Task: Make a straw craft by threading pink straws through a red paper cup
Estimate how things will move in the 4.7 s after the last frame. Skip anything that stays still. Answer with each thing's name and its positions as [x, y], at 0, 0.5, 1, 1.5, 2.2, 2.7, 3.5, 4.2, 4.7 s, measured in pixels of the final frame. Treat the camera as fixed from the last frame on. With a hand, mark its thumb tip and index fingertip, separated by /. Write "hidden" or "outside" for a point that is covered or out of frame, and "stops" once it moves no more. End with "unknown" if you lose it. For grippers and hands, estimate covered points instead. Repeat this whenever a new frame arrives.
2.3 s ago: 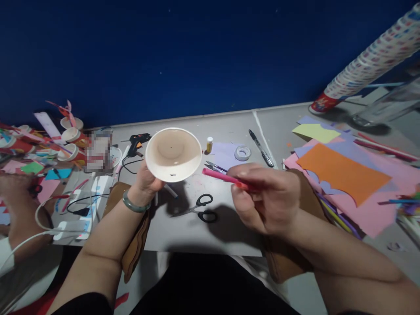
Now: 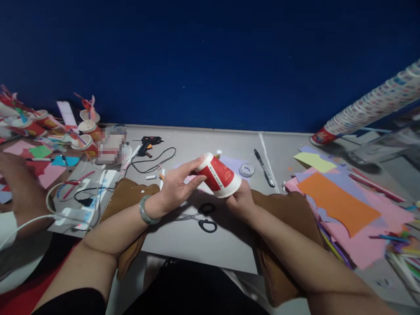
red paper cup: [219, 175] [221, 177] [220, 175] [217, 177] [212, 184] [209, 188] stops
left hand: [204, 178]/[206, 161] [200, 182]/[203, 162] [200, 168]/[198, 169] [205, 177]/[196, 177] [200, 182]/[202, 182] [216, 206]/[221, 176] [214, 197]/[219, 183] [207, 192]/[219, 185] [215, 191]/[221, 181]
right hand: [212, 187]/[208, 177] [215, 187]/[213, 166] [221, 182]/[216, 178] [228, 176]/[226, 180] [222, 185]/[218, 188] [211, 187]/[212, 189] [208, 190]/[210, 193] [208, 187]/[209, 189] [210, 185]/[209, 186]

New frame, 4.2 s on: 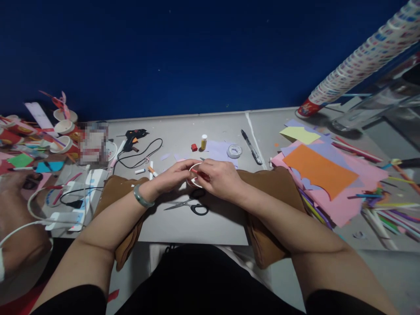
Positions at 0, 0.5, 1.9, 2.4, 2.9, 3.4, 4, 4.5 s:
red paper cup: [196, 175] [197, 174] [191, 170] [191, 157] [196, 168] [190, 175] [190, 164] [190, 167]
bunch of pink straws: hidden hidden [203, 161] [197, 151] [195, 161] [187, 164] [181, 160] [180, 166]
left hand: [194, 178]/[205, 169] [200, 175]/[208, 165] [188, 159]/[188, 162] [181, 152]/[182, 154] [190, 165]/[187, 152] [188, 169]/[188, 170] [187, 162]/[182, 161] [188, 167]/[189, 167]
right hand: [195, 173]/[197, 175] [197, 170]/[197, 172] [197, 164]/[200, 156] [202, 158]/[202, 153] [197, 166]/[194, 168] [191, 172]/[195, 175] [190, 177]/[189, 155] [191, 177]/[186, 158]

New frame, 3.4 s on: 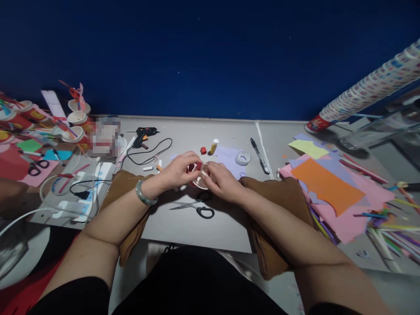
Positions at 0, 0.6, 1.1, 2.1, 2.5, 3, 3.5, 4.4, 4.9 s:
red paper cup: [201, 177] [202, 166] [201, 169] [202, 166] [203, 167] [204, 168] [204, 169] [202, 168] [199, 168]
bunch of pink straws: [198, 166] [193, 162] [192, 168] [189, 160] [191, 163] [192, 170] [193, 174] [186, 172] [186, 170]
left hand: [199, 172]/[199, 172] [199, 164]/[194, 163] [200, 169]/[200, 170] [199, 161]/[195, 146] [202, 164]/[199, 151] [203, 170]/[205, 173] [205, 171]/[207, 178] [203, 168]/[204, 175] [201, 164]/[203, 169]
right hand: [202, 174]/[205, 178] [200, 179]/[201, 157] [201, 179]/[198, 159] [201, 179]/[202, 155] [202, 179]/[209, 150] [203, 180]/[207, 154] [201, 182]/[206, 156] [201, 180]/[205, 157] [211, 170]/[203, 161]

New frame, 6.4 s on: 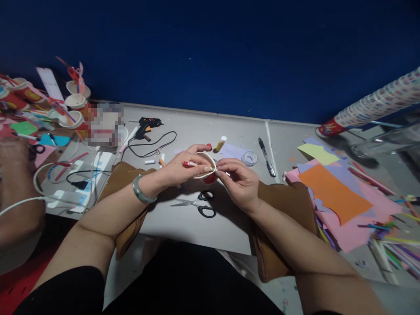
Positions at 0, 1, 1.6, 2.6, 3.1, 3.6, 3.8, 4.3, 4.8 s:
red paper cup: [206, 168] [204, 169] [206, 160] [198, 177] [198, 178] stops
bunch of pink straws: [190, 164] [196, 158] [206, 157] [201, 160] [201, 159] [200, 155] [201, 155] [196, 162] [197, 161]
left hand: [213, 170]/[213, 175] [208, 166]/[204, 166] [208, 178]/[208, 158] [207, 166]/[197, 174] [207, 164]/[200, 171] [208, 160]/[206, 166] [210, 160]/[206, 166] [207, 176]/[205, 167] [208, 168]/[202, 171]
right hand: [216, 171]/[217, 172] [220, 170]/[220, 171] [222, 168]/[222, 169] [213, 176]/[212, 181] [210, 173]/[214, 174] [212, 174]/[212, 177] [212, 174]/[213, 178] [213, 174]/[211, 177] [210, 173]/[210, 175]

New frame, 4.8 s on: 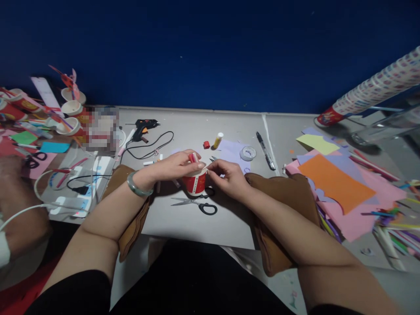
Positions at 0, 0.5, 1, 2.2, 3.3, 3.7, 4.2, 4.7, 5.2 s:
red paper cup: [195, 179] [201, 167] [203, 162] [205, 171] [209, 170] stops
bunch of pink straws: [194, 159] [199, 162] [204, 161] [222, 178] [221, 174] [222, 172] [216, 170] [219, 172] [215, 172]
left hand: [205, 166]/[201, 169] [202, 169]/[199, 164] [201, 184]/[206, 139] [209, 184]/[215, 160] [215, 183]/[219, 162] [214, 182]/[218, 163] [214, 179]/[213, 156] [214, 179]/[216, 159] [213, 177]/[214, 157]
right hand: [208, 170]/[208, 173] [217, 168]/[214, 170] [220, 168]/[218, 168] [214, 174]/[207, 173] [211, 171]/[205, 172] [209, 173]/[206, 167] [218, 172]/[218, 168] [222, 173]/[216, 173] [217, 174]/[214, 173]

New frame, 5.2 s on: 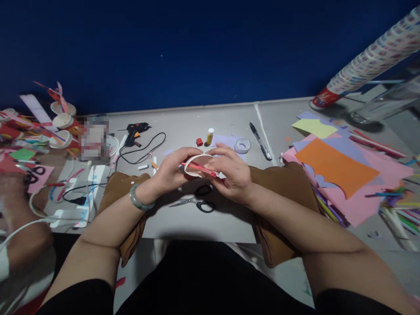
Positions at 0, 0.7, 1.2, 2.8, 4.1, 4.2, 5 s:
red paper cup: [197, 166] [196, 164] [197, 161] [202, 145] [212, 153] [218, 163] [222, 169]
bunch of pink straws: [204, 171] [205, 173] [204, 173] [212, 126] [212, 138] [219, 149] [226, 158]
left hand: [204, 175]/[203, 154] [204, 177]/[198, 151] [198, 169]/[191, 144] [198, 159]/[193, 148] [211, 170]/[212, 154] unknown
right hand: [207, 172]/[203, 171] [206, 175]/[203, 175] [206, 170]/[200, 172] [237, 141]/[237, 114] [208, 169]/[217, 124] [213, 187]/[207, 130] [224, 194]/[207, 154]

